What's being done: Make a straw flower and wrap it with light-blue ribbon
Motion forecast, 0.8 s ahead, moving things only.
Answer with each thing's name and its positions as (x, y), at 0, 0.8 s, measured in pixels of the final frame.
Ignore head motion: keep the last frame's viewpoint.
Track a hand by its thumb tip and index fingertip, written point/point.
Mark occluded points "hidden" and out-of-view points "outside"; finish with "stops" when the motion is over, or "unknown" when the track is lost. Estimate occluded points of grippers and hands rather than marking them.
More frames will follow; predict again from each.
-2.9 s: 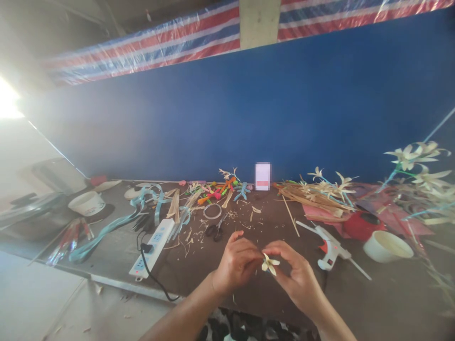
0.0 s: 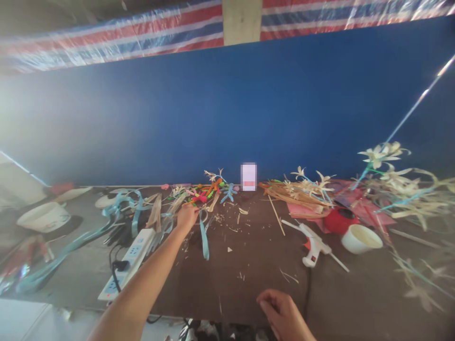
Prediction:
left hand: (200, 211)/(200, 211) (210, 239)/(215, 232)
right hand: (259, 301)/(259, 307) (287, 215)/(281, 214)

